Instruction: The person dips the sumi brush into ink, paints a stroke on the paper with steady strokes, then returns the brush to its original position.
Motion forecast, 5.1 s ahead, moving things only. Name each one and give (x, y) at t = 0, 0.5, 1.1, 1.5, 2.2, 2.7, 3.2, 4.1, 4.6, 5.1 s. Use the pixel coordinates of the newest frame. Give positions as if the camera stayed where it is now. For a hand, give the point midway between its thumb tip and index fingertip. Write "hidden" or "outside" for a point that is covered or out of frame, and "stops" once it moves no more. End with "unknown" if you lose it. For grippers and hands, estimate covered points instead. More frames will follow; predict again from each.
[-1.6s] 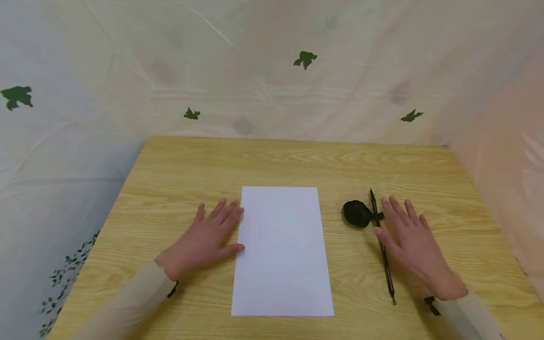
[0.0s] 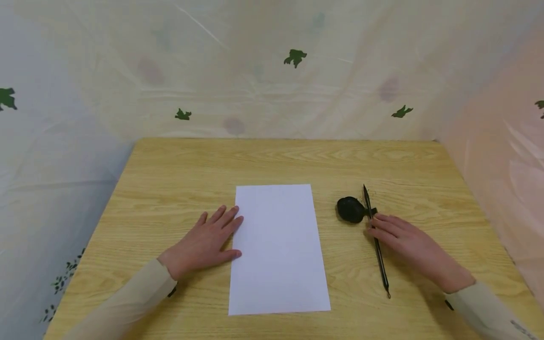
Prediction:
dark sumi brush: (377, 240) (375, 239) (372, 240) (377, 231) (394, 214) (408, 199) (411, 183) (402, 182) stops
right hand: (378, 234) (377, 237) (378, 237) (383, 227) (386, 208) (392, 196) (397, 185) stops

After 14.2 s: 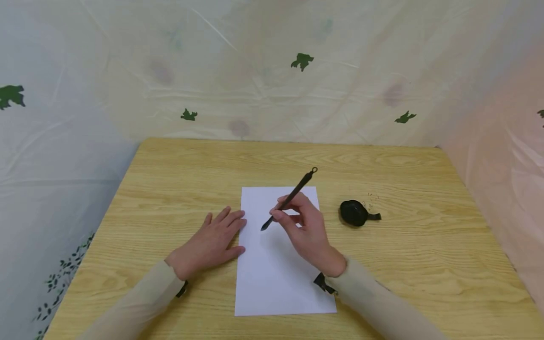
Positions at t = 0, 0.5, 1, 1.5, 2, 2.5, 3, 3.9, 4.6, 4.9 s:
dark sumi brush: (287, 200) (274, 204) (269, 206) (266, 207) (265, 209) (266, 210) (266, 210) (268, 211) stops
right hand: (276, 210) (266, 212) (262, 213) (261, 215) (261, 216) (261, 217) (262, 218) (264, 220) stops

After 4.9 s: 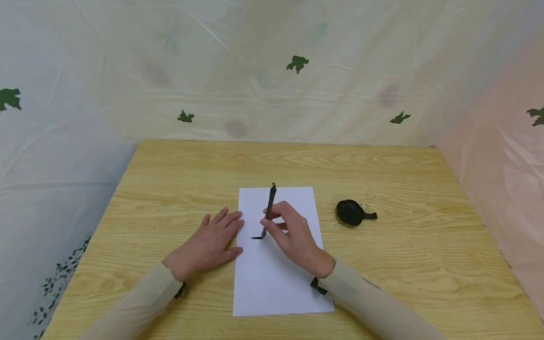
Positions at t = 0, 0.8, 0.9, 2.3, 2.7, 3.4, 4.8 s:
dark sumi brush: (269, 212) (272, 211) (272, 211) (281, 210) (282, 210) (285, 210) (293, 210)
right hand: (264, 220) (268, 219) (268, 219) (275, 217) (277, 218) (280, 219) (287, 218)

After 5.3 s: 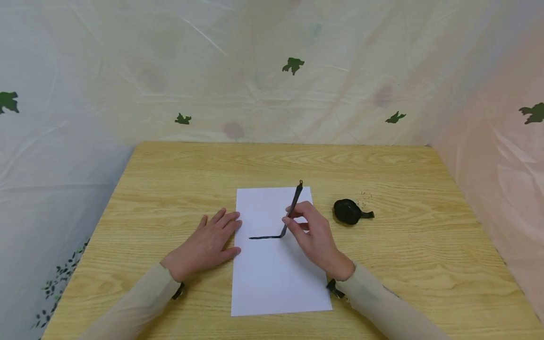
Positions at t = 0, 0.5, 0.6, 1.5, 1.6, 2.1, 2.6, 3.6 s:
dark sumi brush: (292, 210) (294, 209) (294, 209) (300, 208) (300, 208) (302, 208) (306, 208) (311, 208)
right hand: (286, 218) (288, 217) (288, 217) (293, 217) (294, 217) (296, 217) (300, 217) (304, 216)

